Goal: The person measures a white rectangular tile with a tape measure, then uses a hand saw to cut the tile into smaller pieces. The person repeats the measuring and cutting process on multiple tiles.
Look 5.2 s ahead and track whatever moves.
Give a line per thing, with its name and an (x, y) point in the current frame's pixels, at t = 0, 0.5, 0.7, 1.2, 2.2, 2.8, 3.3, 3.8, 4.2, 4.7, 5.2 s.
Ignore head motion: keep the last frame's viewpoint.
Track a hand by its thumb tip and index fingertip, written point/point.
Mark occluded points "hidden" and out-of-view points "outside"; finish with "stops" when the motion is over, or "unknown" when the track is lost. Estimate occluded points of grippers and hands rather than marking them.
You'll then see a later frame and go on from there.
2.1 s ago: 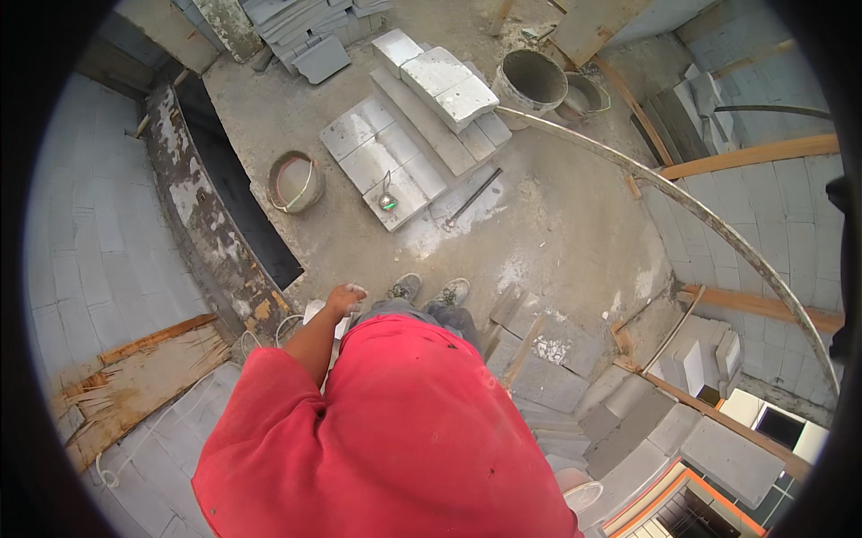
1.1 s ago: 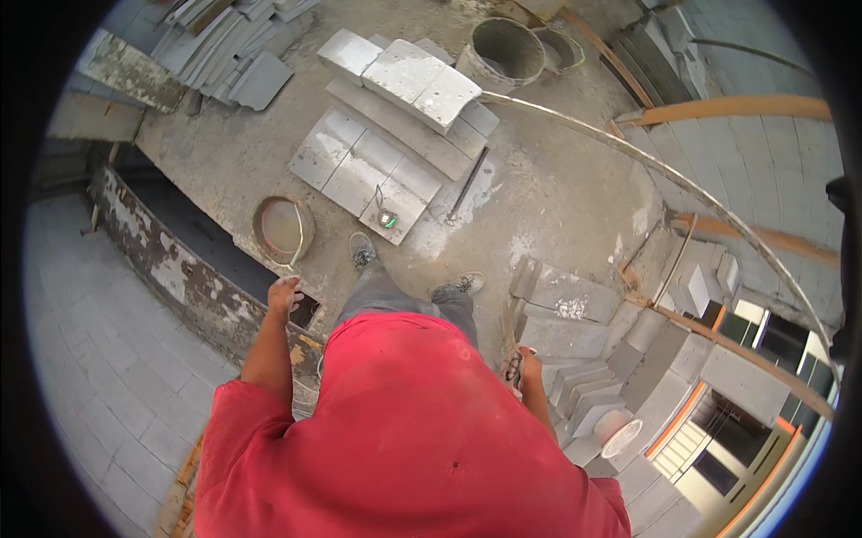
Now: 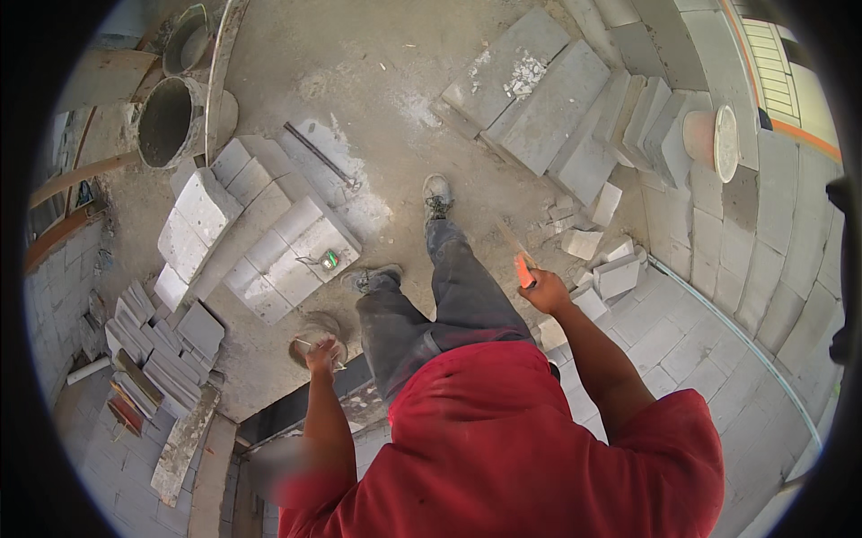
green tape measure: (329, 260) (329, 260) (328, 263) (347, 280) (299, 297) (324, 322) (265, 299) (272, 315) (293, 389) (250, 369) (215, 372)
hand saw with orange handle: (517, 256) (482, 219) (482, 222) (423, 120) (413, 141) stops
broken white block with scored line: (198, 223) (198, 223) (198, 223) (198, 223) (200, 228) (210, 213) (216, 253) (220, 282) (258, 342) (231, 353) (218, 356)
left hand: (328, 340)/(324, 337) (313, 262)/(306, 280) (330, 254)/(313, 273) (344, 274)/(343, 269) (292, 285)/(289, 279) (305, 315)/(310, 302) (246, 287)/(256, 274) (243, 312)/(264, 296) (269, 377)/(287, 362) (247, 368)/(251, 355) (215, 368)/(216, 362)
right hand: (520, 290)/(530, 284) (523, 273)/(532, 269) (529, 272)/(535, 268) (467, 166)/(466, 158) (191, 178)/(198, 148) (210, 169)/(218, 153) (234, 213)/(248, 204) (237, 261)/(248, 241) (259, 334)/(269, 317) (215, 340)/(213, 329) (303, 308)/(307, 299)

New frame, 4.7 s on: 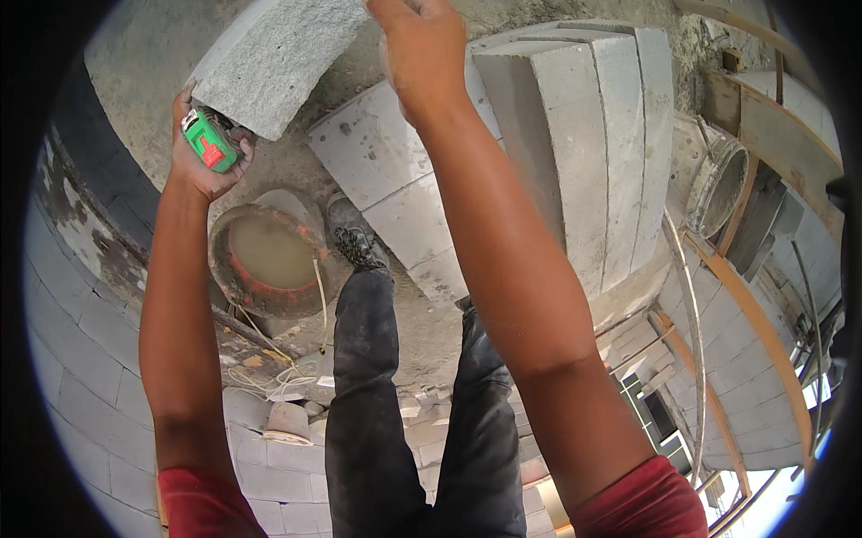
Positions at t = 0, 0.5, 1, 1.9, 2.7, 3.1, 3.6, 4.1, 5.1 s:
green tape measure: (209, 140) outside (463, 79) (454, 100) (354, 333) (583, 297) (585, 204) (644, 333) (668, 248)
broken white block with scored line: (280, 56) outside outside outside stops
long white rectangular block: (545, 168) (545, 168) (545, 168) (514, 202) (482, 341) (587, 294) (589, 243) (592, 237) (636, 231)
left hand: (191, 85)/(238, 94) outside (528, 59)/(508, 19) (530, 69)/(476, 67) (399, 274)/(344, 252) (644, 241)/(596, 221) (614, 177)/(594, 168) (666, 298)/(649, 309) (657, 274)/(673, 233)
right hand: (371, 10)/outside (419, 307)/(419, 294) (578, 318)/(564, 312) (570, 291)/(545, 274) (549, 382)/(529, 376) (596, 379)/(583, 365) (611, 331)/(607, 307) (623, 326)/(616, 310) (654, 298)/(651, 296)

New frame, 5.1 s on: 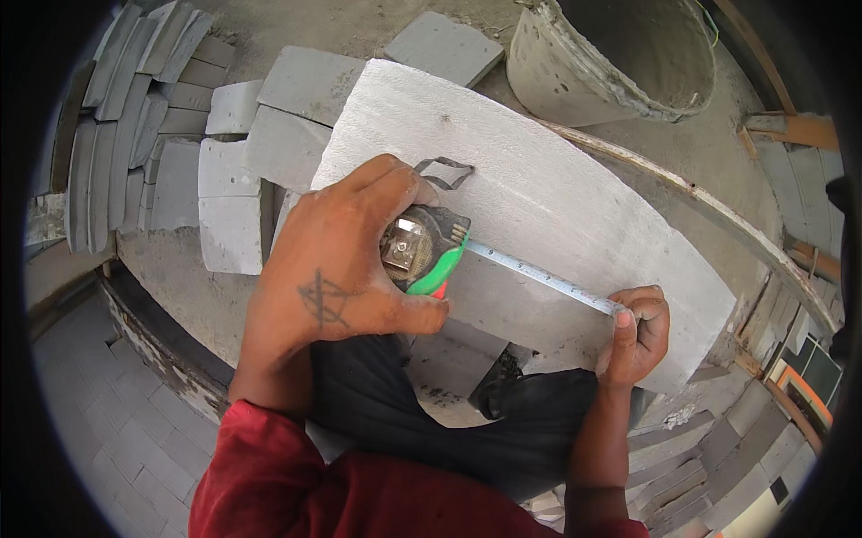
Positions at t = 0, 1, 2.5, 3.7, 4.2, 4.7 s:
green tape measure: (423, 250) (270, 241) (265, 230) (266, 228) (269, 223) (259, 230)
left hand: (427, 312)/(423, 213) (312, 230)/(324, 219) (304, 224)/(307, 218) (305, 222)/(311, 219) (306, 220)/(310, 218) (296, 217)/(302, 217)
right hand: (609, 316)/(618, 312) (597, 279)/(604, 283) (649, 355)/(648, 358) (655, 355)/(652, 355) (653, 356)/(652, 355) (647, 358)/(648, 356)

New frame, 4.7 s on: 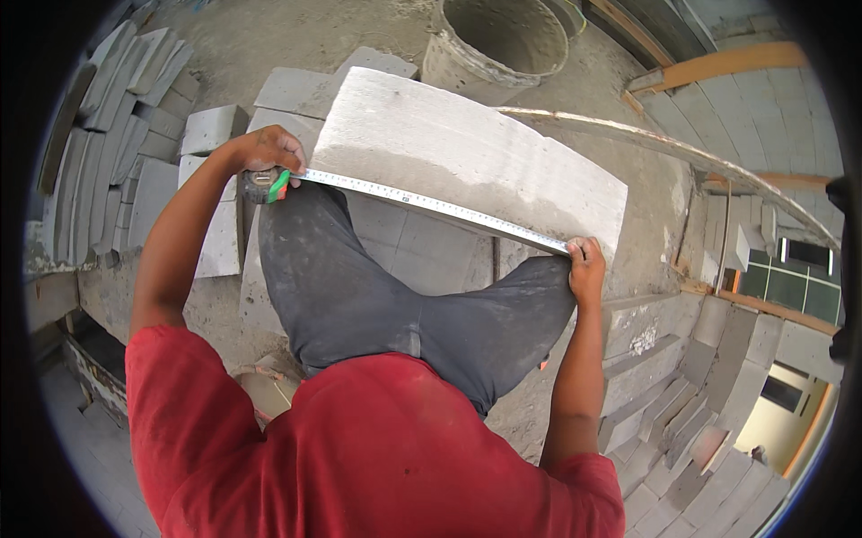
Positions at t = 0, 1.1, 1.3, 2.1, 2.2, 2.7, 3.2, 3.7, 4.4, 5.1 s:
green tape measure: (267, 184) (259, 181) (260, 171) (304, 83) (305, 82) (309, 82) (309, 81) (295, 81) (296, 83) (304, 91)
left hand: (296, 171)/(299, 173) (294, 171)/(292, 172) (294, 155)/(294, 156) (336, 75)/(336, 79) (338, 76)/(337, 80) (341, 75)/(341, 79) (340, 73)/(339, 77) (328, 73)/(327, 75) stops
right hand: (572, 244)/(572, 244) (570, 242)/(571, 242) (578, 218)/(580, 218) (593, 168)/(589, 171) (594, 167)/(590, 171) (597, 166)/(593, 168) (593, 164)/(591, 167) (584, 162)/(587, 164) (586, 156)/(587, 158) (586, 166)/(588, 168)

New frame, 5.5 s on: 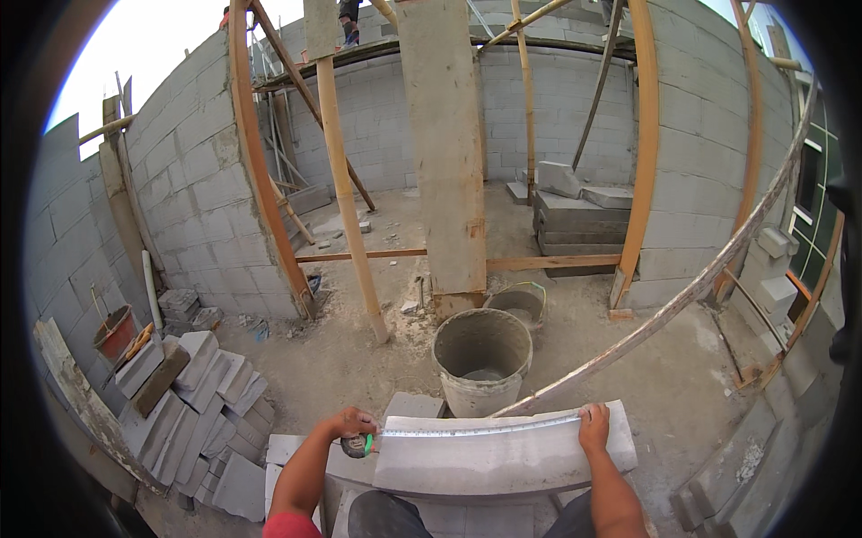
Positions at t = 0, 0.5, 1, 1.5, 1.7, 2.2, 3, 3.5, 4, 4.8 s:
green tape measure: (357, 444) (336, 500) (345, 491) (348, 496) (349, 498) (345, 464) (357, 468) (327, 473) (340, 426) (268, 427)
long white rectangular block: (498, 453) (503, 452) (508, 460) (506, 466) (505, 466) (508, 468) (500, 465) (494, 498) (497, 470) (497, 452)
left hand: (376, 432)/(376, 433) (349, 481)/(351, 482) (340, 466)/(344, 466) (349, 477)/(354, 482) (349, 475)/(355, 477) (340, 442)/(345, 441) (356, 452)/(359, 459) (340, 453)/(344, 458) (362, 409)/(364, 413) (299, 384)/(282, 390)
right hand: (581, 413)/(584, 413) (618, 428)/(624, 421) (637, 449)/(629, 459) (632, 450)/(627, 456) (639, 448)/(626, 455) (645, 435)/(630, 442) (655, 431)/(637, 427) (667, 449)/(646, 456) (663, 429)/(653, 436) (604, 461)/(608, 448)

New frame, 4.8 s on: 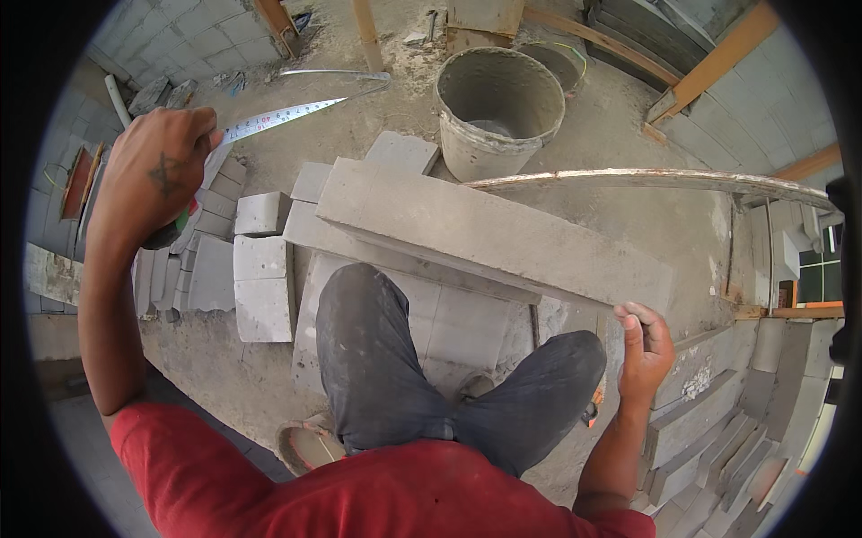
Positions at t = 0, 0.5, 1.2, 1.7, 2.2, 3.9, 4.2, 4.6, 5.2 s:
green tape measure: (172, 223) (190, 278) (280, 223) (282, 217) (287, 215) (275, 215) (275, 216) (287, 163) (303, 166)
small marking nail: (621, 311) (494, 322) (615, 300) hidden hidden hidden hidden hidden hidden
left hand: (213, 138)/(189, 156) (256, 234)/(231, 230) (322, 215)/(322, 216) (319, 214)/(323, 214) (319, 214)/(324, 214) (309, 210)/(312, 207) (307, 210)/(308, 208) (320, 161)/(321, 160) (337, 166)/(336, 168)
right hand: (629, 322)/(636, 304) (520, 310)/(515, 273) (617, 292)/(617, 295) (618, 301)/(620, 301) (622, 300)/(623, 302) (614, 297)/(616, 296) (611, 290)/(615, 289) (631, 231)/(634, 237) (630, 239)/(631, 247)

